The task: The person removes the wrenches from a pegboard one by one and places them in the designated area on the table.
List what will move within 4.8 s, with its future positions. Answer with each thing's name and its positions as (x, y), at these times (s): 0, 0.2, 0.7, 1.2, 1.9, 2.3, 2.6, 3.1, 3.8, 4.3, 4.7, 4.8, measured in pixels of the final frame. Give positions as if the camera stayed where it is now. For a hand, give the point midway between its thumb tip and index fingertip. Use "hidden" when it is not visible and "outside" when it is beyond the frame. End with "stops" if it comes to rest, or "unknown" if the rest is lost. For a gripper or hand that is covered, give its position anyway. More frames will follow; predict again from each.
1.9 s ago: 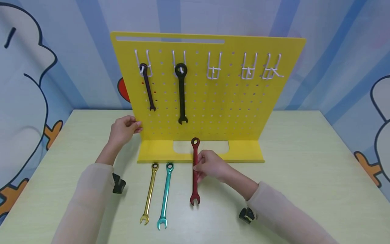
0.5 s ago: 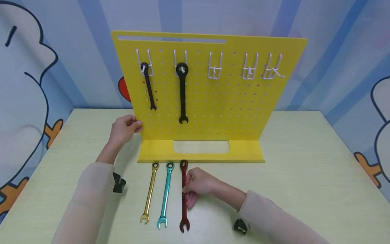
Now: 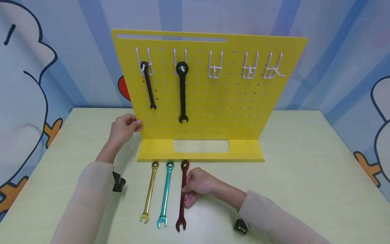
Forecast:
large black wrench: (183, 94) (183, 94) (183, 94) (183, 94) (183, 94) (183, 94) (183, 94) (183, 94) (182, 96) (184, 100) stops
right hand: (184, 185) (185, 184) (188, 176) (188, 159) (190, 132) (190, 120) (190, 113) (188, 108) stops

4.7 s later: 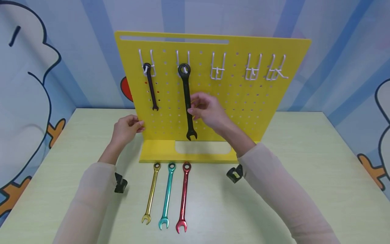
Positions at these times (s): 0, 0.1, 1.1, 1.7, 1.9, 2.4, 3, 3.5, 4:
large black wrench: (188, 102) (188, 102) (189, 102) (190, 104) (190, 105) (191, 105) (193, 109) (194, 111) (196, 118)
right hand: (188, 107) (188, 108) (189, 108) (190, 110) (190, 111) (191, 112) (194, 116) (194, 118) (196, 123)

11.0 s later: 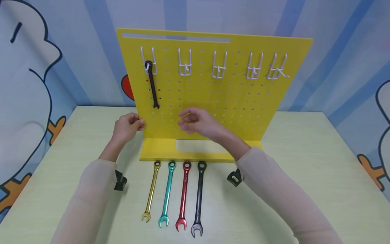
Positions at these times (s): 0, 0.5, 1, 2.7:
right hand: (181, 122) (172, 112) (165, 102) unknown

